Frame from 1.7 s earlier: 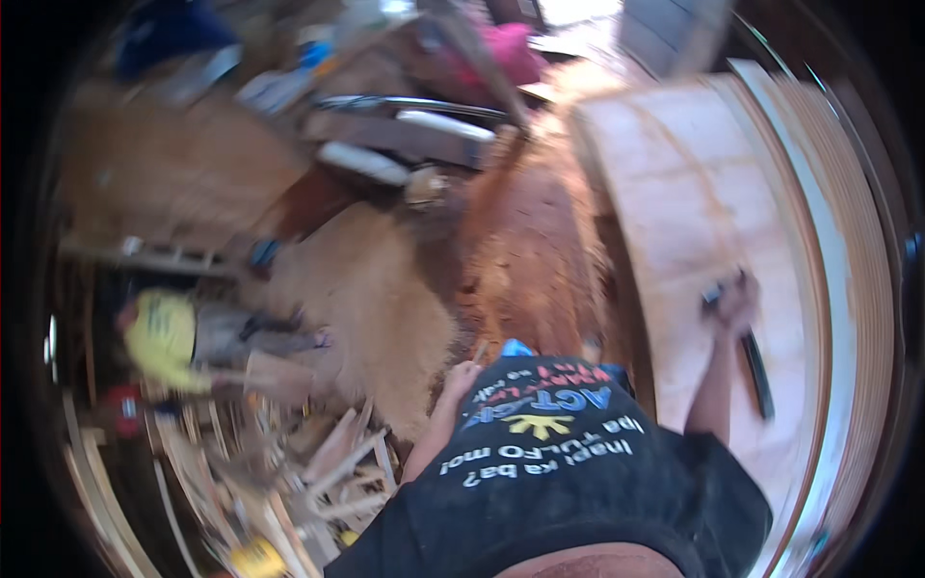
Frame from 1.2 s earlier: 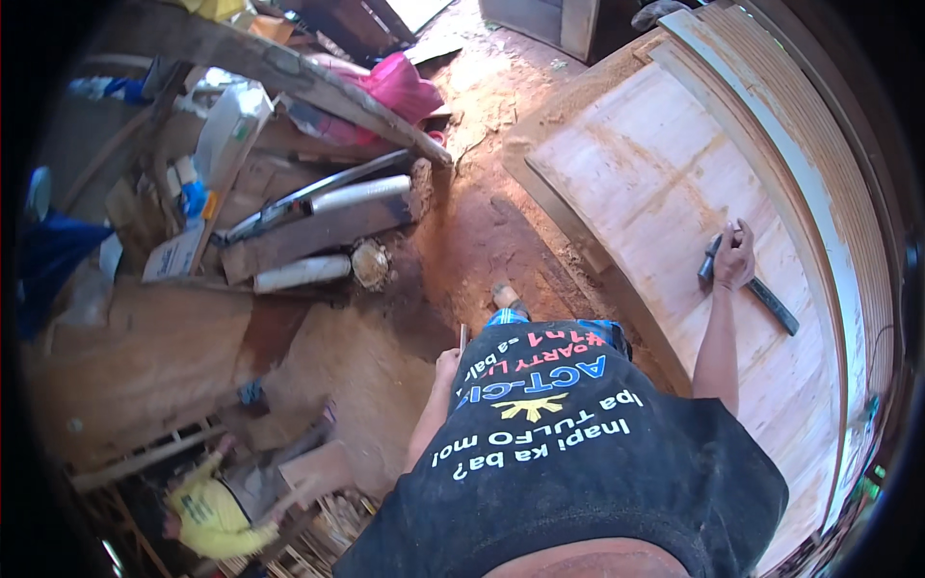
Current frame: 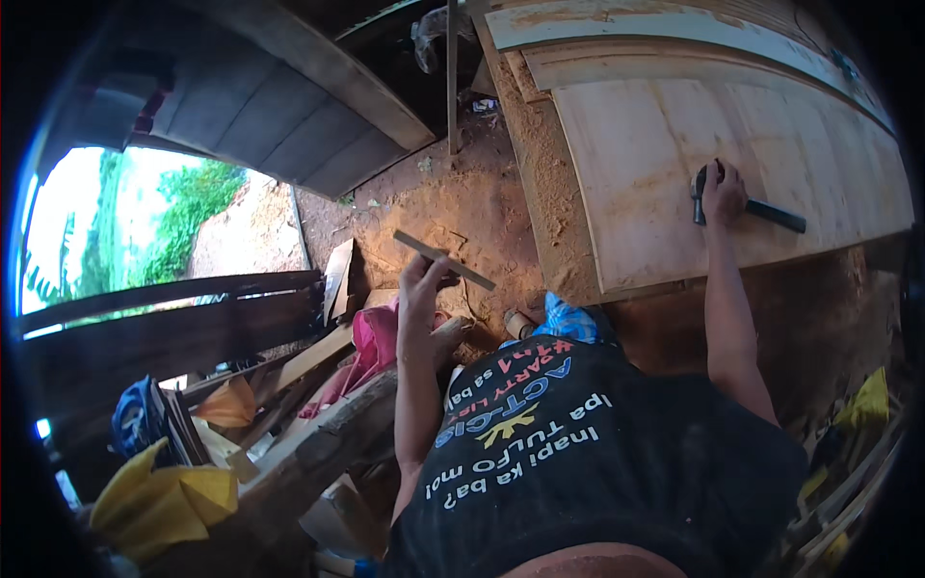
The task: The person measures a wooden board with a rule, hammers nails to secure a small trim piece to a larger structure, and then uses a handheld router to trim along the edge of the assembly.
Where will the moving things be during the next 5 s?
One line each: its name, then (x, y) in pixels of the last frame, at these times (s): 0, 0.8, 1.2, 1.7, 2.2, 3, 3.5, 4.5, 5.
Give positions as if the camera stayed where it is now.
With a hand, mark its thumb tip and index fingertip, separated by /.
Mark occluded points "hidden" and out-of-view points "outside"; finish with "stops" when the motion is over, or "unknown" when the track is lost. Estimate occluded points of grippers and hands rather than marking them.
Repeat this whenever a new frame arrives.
short flat wooden rule: (444, 260) (532, 157) (553, 138) (584, 134) (641, 167) (651, 172) (646, 162) (636, 153) (590, 101)
long white board: (694, 29) (694, 29) (694, 29) (694, 29) (599, 43) (597, 52) (588, 53) stops
left hand: (443, 257)/(447, 251) (535, 155)/(539, 151) (556, 140)/(563, 136) (528, 68)/(539, 69) (503, 26)/(507, 39) (515, 37)/(519, 51) stops
right hand: (712, 159)/(719, 157) (720, 168)/(727, 167) (579, 169)/(583, 165) (580, 140)/(581, 146) (622, 176)/(628, 179) (633, 183)/(638, 188) (625, 176)/(633, 178) (624, 171)/(627, 172) (599, 120)/(604, 120)

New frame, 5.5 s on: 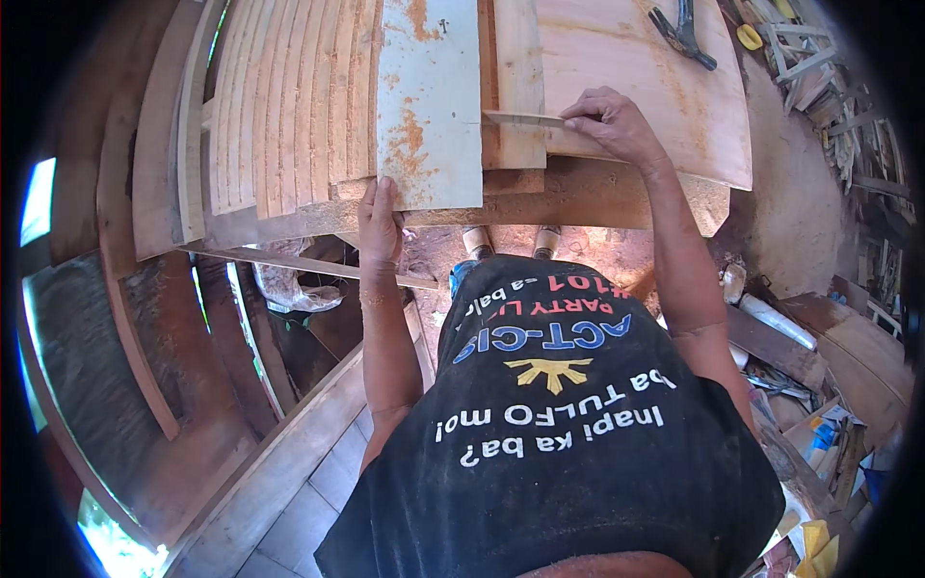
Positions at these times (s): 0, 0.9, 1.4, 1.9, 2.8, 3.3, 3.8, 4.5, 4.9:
short flat wooden rule: (532, 120) (600, 73) (589, 77) (533, 124) stops
right hand: (572, 120)/(569, 115) (617, 101)/(616, 91) (617, 102)/(613, 96) (572, 122)/(568, 118) (565, 122)/(561, 114) (569, 123)/(565, 117) stops

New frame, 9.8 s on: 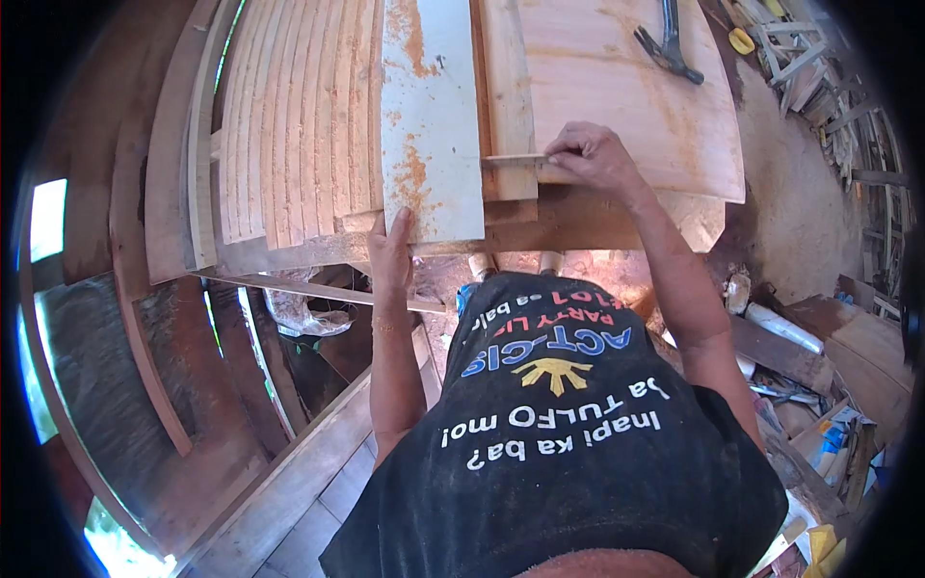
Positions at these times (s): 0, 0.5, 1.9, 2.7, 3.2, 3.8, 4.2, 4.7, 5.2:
claw hammer with black handle: (671, 36) (669, 22) (475, 66) (753, 149) (795, 164) (761, 263) (757, 214) (748, 143) (722, 90)
short flat wooden rule: (526, 160) (553, 151) (553, 151) (553, 151) (497, 99) (487, 113) (489, 128) outside outside
long white board: (431, 108) outside stops
left hand: (403, 209)/(408, 204) (404, 145)/(380, 142) (440, 114)/(395, 99) (495, 157)/(486, 139) (480, 133)/(472, 135) (464, 142)/(449, 146) (472, 166)/(462, 164) (618, 4)/outside outside
right hand: (556, 155)/(553, 149) (658, 36)/(642, 25) (518, 94)/(501, 40) (728, 153)/(730, 120) (780, 153)/(782, 149) (751, 259)/(753, 257) (754, 223)/(756, 224) (746, 153)/(746, 152) (729, 99)/(728, 101)

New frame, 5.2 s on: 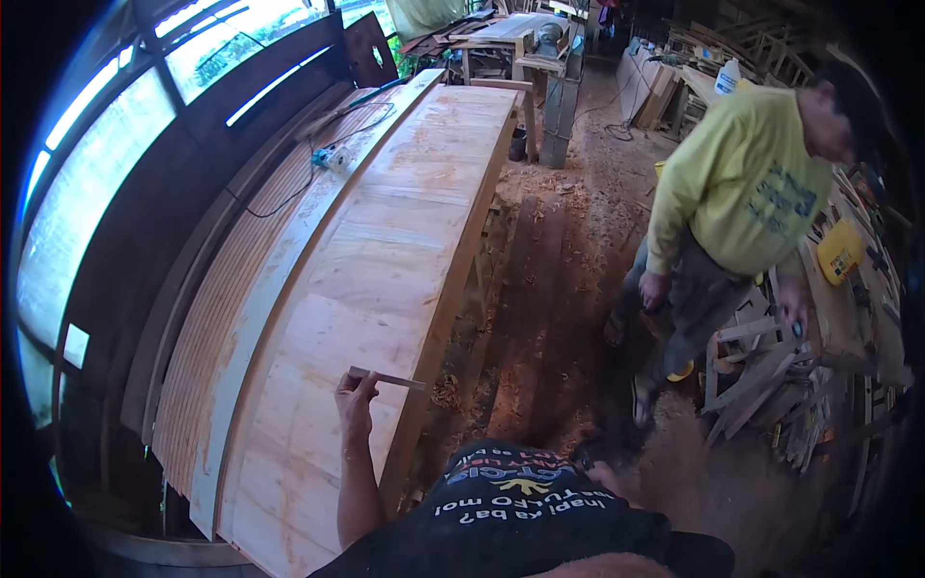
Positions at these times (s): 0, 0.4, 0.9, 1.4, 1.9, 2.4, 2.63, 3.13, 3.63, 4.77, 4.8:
claw hammer with black handle: (582, 460) (592, 402) (618, 338) (622, 255) (586, 145) (544, 105) (518, 103) stops
short flat wooden rule: (387, 379) (389, 312) (456, 199) (445, 176) (435, 173) (469, 140) (465, 148) (487, 160) (507, 145) (451, 112) (452, 112)
long white board: (296, 238) (296, 238) (296, 238) (296, 238) (296, 238) (296, 238) (296, 238) (296, 238) (401, 109) stops
left hand: (373, 371)/(368, 370) (365, 304)/(370, 303) (449, 189)/(448, 189) (442, 169)/(439, 175) (436, 170)/(430, 176) (470, 136)/(467, 142) (465, 142)/(465, 147) (480, 147)/(482, 152) (500, 128)/(500, 134) (451, 103)/(448, 105) (451, 103)/(448, 105)
right hand: (581, 474)/(583, 473) (588, 417)/(591, 419) (605, 345)/(610, 347) (618, 256)/(622, 256) (576, 141)/(581, 142) (541, 104)/(537, 97) (524, 102)/(516, 96) (484, 92)/(479, 92) (439, 98)/(435, 98) (445, 87)/(444, 93) (443, 87)/(443, 92)

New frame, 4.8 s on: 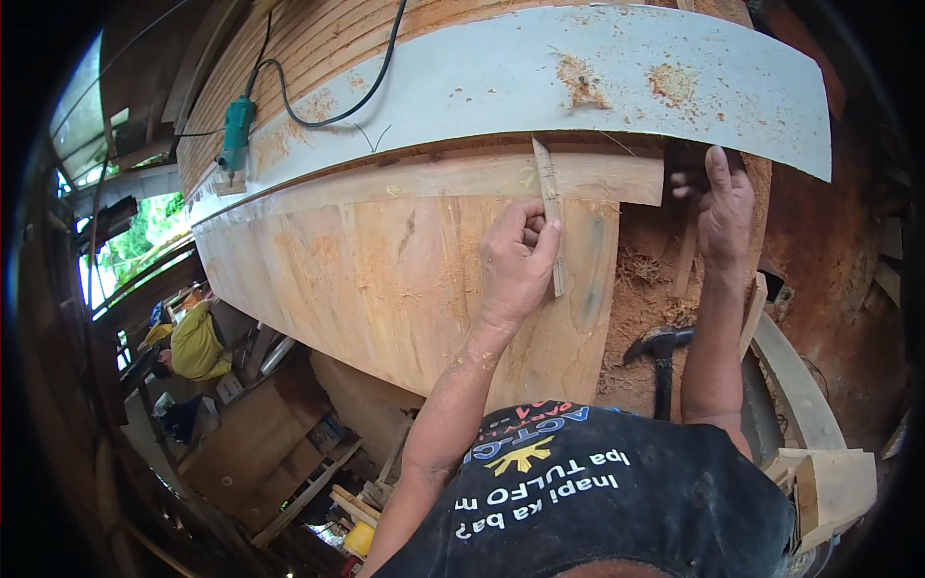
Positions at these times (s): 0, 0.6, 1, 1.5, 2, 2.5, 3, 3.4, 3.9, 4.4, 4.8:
claw hammer with black handle: (663, 370) (663, 370) (663, 370) (663, 370) (663, 370) (663, 370) (668, 368) (678, 350) (716, 349) (703, 134) (775, 135)
short flat wooden rule: (551, 214) (552, 212) (552, 211) (554, 209) (556, 209) (558, 204) (431, 139) (501, 99) stops
long white board: (448, 87) (455, 85) (450, 82) (445, 81) (447, 79) (437, 75) (403, 83) stops
left hand: (552, 222)/(547, 209) (551, 220)/(545, 208) (553, 221)/(547, 206) (555, 216)/(548, 205) (558, 215)/(549, 206) (558, 204)/(549, 201) (440, 157)/(433, 152) (478, 97)/(476, 73) (479, 97)/(472, 65) stops
right hand: (716, 150)/(697, 146) (713, 124)/(702, 118) (713, 122)/(703, 117) (708, 122)/(707, 105) (710, 122)/(698, 108) (709, 114)/(693, 103) (676, 336)/(694, 322) (665, 369)/(691, 349) (685, 366)/(702, 318) (685, 175)/(687, 105) (706, 182)/(741, 91)

